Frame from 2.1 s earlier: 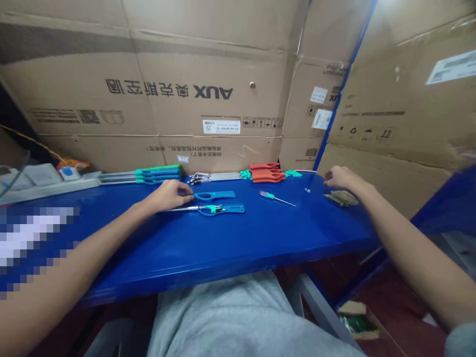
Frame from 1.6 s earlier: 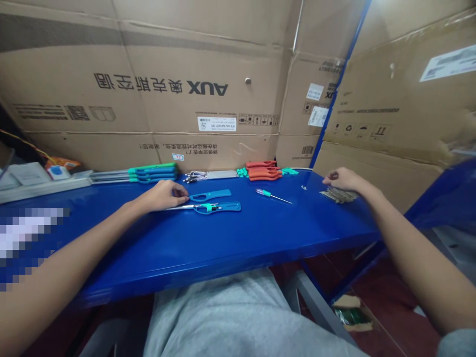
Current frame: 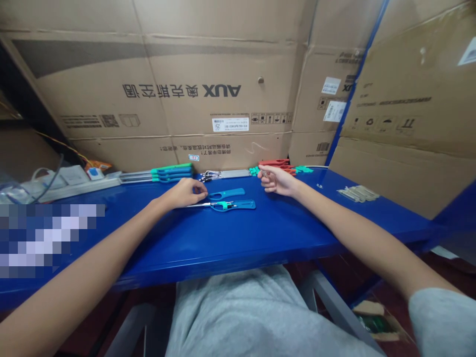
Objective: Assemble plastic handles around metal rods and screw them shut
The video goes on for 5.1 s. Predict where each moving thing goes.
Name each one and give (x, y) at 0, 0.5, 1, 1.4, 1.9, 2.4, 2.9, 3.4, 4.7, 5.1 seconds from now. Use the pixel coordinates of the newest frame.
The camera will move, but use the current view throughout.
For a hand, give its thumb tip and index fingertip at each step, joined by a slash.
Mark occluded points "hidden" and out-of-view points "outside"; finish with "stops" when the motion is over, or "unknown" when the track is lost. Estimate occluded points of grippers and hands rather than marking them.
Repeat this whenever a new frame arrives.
small clear plastic cartridge: (264, 177) (270, 171) (269, 170) (268, 171) (261, 178) (246, 190) (245, 196) stops
left hand: (207, 194)/(207, 196) (208, 195)/(208, 197) (207, 195)/(207, 198) (208, 195)/(207, 197) (226, 201)/(228, 199) (224, 196)/(231, 199) (224, 201)/(227, 203) (227, 202)/(230, 204) stops
right hand: (258, 166)/(261, 176) (268, 158)/(272, 165) (268, 159)/(272, 164) (267, 160)/(271, 164) (252, 187)/(256, 177) (246, 197)/(243, 192) (246, 202)/(242, 199) stops

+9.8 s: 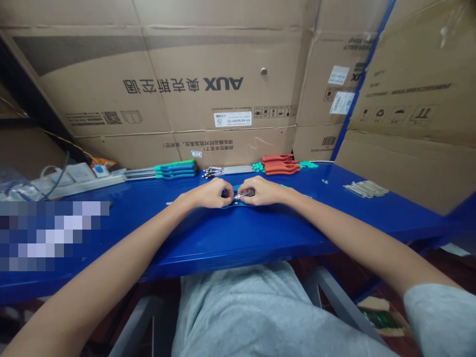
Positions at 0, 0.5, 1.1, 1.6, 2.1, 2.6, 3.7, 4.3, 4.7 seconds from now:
left hand: (228, 200)/(231, 203) (227, 200)/(230, 203) (236, 209)/(232, 202) stops

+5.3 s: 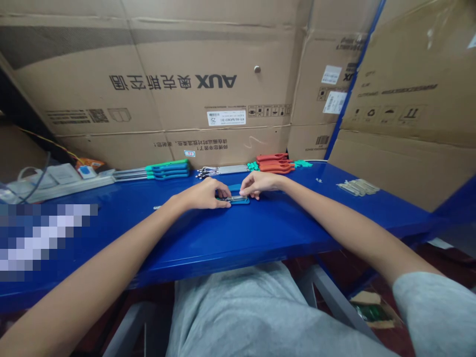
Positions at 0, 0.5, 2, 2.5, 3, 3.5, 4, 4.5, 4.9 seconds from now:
blue handle half with metal rod: (227, 201) (227, 202) (226, 201) (214, 203) stops
blue plastic handle cover: (233, 187) (233, 187) (233, 187) (225, 189) (224, 188) (225, 191) (224, 197) stops
left hand: (230, 206)/(231, 200) (231, 206)/(233, 200) (231, 206)/(231, 199) (207, 190)/(213, 190) (204, 193)/(207, 192) (202, 198)/(202, 196) (200, 204)/(202, 201) stops
right hand: (238, 198)/(243, 196) (240, 200)/(242, 197) (260, 177)/(259, 176) (242, 190)/(238, 187) (242, 187)/(238, 186) (244, 190)/(242, 183) (244, 201)/(241, 193) stops

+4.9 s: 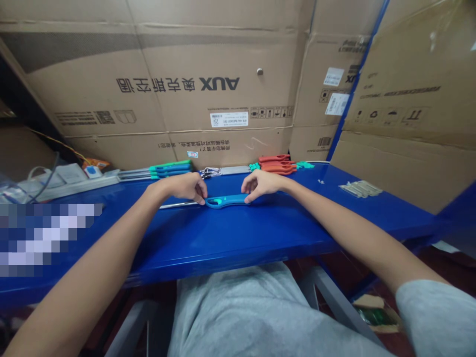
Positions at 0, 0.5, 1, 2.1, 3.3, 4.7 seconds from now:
blue handle half with metal rod: (216, 205) (216, 205) (215, 206) (224, 184) (230, 166) (218, 173)
blue plastic handle cover: (227, 199) (227, 199) (227, 201) (235, 185) (238, 172) (225, 176)
left hand: (203, 204)/(205, 201) (202, 204)/(205, 202) (202, 206)/(204, 203) (219, 184)/(221, 189) (229, 180)/(230, 179) (236, 174)/(225, 191)
right hand: (246, 205)/(243, 196) (246, 206)/(244, 198) (246, 208)/(247, 199) (240, 195)/(233, 186) (240, 182)/(239, 178) (241, 189)/(233, 181)

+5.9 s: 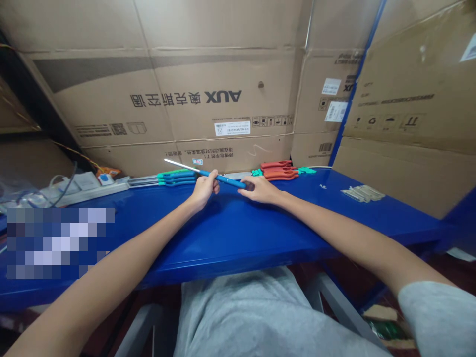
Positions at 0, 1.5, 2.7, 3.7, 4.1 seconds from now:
blue handle half with metal rod: (216, 178) (223, 203) (225, 206) (221, 204) (222, 203)
blue plastic handle cover: (229, 181) (241, 200) (241, 202) (237, 199) (238, 199)
left hand: (219, 170)/(211, 184) (240, 203)/(235, 205) (240, 204)/(234, 209) (237, 201)/(236, 200) (237, 200)/(235, 201)
right hand: (239, 192)/(241, 190) (326, 180)/(324, 181) unknown

